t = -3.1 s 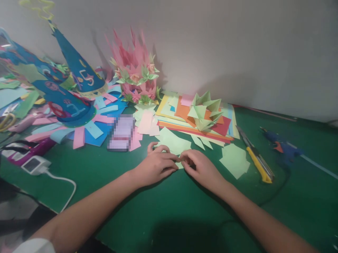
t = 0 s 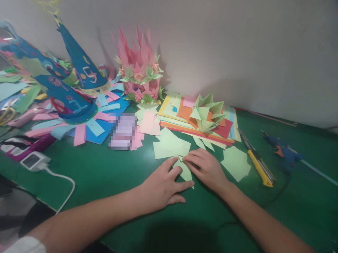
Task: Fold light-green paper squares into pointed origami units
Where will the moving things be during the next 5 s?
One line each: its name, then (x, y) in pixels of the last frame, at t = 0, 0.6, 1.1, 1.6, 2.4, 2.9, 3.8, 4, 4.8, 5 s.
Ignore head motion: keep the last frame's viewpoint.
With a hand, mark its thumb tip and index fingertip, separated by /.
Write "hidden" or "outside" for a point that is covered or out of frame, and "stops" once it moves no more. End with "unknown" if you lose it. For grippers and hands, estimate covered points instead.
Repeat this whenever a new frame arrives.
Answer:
left hand: (186, 205)/(193, 183) (186, 201)/(193, 184) (186, 201)/(193, 184) (187, 200)/(193, 183) (185, 201)/(194, 184) (185, 200)/(194, 183) (185, 201)/(194, 183) (186, 201)/(194, 183) (177, 168)/(179, 166) (176, 167)/(179, 163)

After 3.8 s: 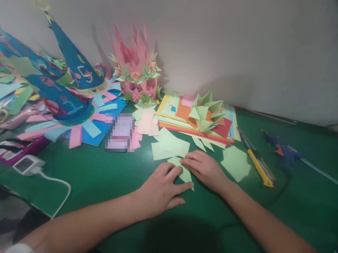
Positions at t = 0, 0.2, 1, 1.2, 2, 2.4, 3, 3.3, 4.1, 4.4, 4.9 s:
left hand: (184, 203)/(193, 185) (185, 203)/(193, 185) (176, 169)/(178, 167) (175, 168)/(178, 164) (175, 169)/(177, 161) (175, 169)/(176, 162) (176, 171)/(177, 167) (176, 171)/(178, 168) (176, 171)/(183, 165) (176, 171)/(183, 165) (176, 170)/(182, 163)

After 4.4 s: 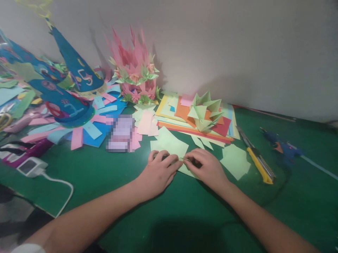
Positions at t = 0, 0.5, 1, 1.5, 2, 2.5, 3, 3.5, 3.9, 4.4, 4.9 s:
right hand: (186, 160)/(186, 162) (186, 159)/(186, 163) (187, 161)/(186, 164) (188, 165)/(184, 165) (189, 161)/(185, 162) (187, 157)/(188, 162) (188, 158)/(187, 160) (188, 163)/(185, 164) (189, 166)/(183, 164) stops

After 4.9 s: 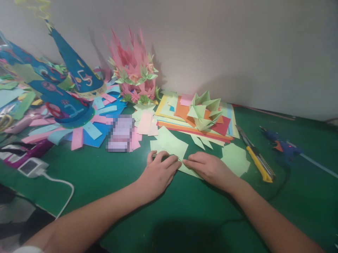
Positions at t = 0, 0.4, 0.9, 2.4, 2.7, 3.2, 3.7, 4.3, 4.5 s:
light-green folded paper piece: (185, 169) (185, 169) (185, 168) (182, 165) (183, 167) (183, 158) (181, 159) stops
left hand: (175, 169)/(182, 165) (175, 168)/(182, 165) (175, 169)/(183, 163) (174, 166)/(178, 169) (176, 171)/(180, 173) (171, 164)/(180, 164) (168, 164)/(178, 167) (165, 164)/(176, 170) (166, 163)/(175, 169)
right hand: (190, 166)/(185, 164) (190, 166)/(184, 164) (192, 166)/(187, 166) (191, 165)/(184, 163) (191, 172)/(183, 169) (190, 164)/(185, 164) (189, 165)/(182, 164) (184, 168)/(181, 170) (183, 164)/(182, 166)

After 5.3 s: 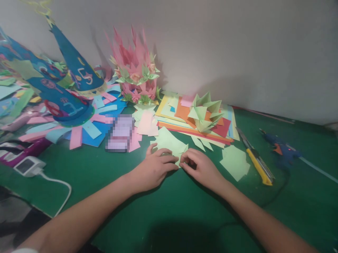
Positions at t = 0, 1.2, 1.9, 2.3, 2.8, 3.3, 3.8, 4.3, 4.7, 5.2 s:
right hand: (182, 162)/(183, 165) (187, 170)/(181, 168) (190, 172)/(182, 169) (194, 166)/(186, 165) (187, 166)/(183, 166) (186, 167)/(182, 166) (184, 162)/(181, 163) (183, 158)/(183, 161) stops

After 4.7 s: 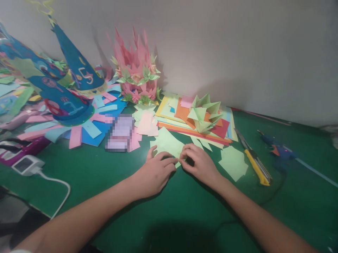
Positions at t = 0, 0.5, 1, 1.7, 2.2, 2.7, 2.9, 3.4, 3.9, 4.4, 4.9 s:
left hand: (170, 171)/(175, 173) (168, 170)/(176, 173) (169, 171)/(179, 172) (170, 171)/(177, 173) (174, 171)/(181, 170) (174, 166)/(174, 167) stops
right hand: (182, 159)/(182, 161) (183, 159)/(182, 161) (182, 158)/(183, 161) (185, 155)/(181, 158) (185, 157)/(174, 152) (182, 160)/(179, 161) (182, 160)/(179, 162) (182, 160)/(179, 162) (182, 160)/(176, 162) (182, 164)/(176, 164) (183, 165)/(177, 165)

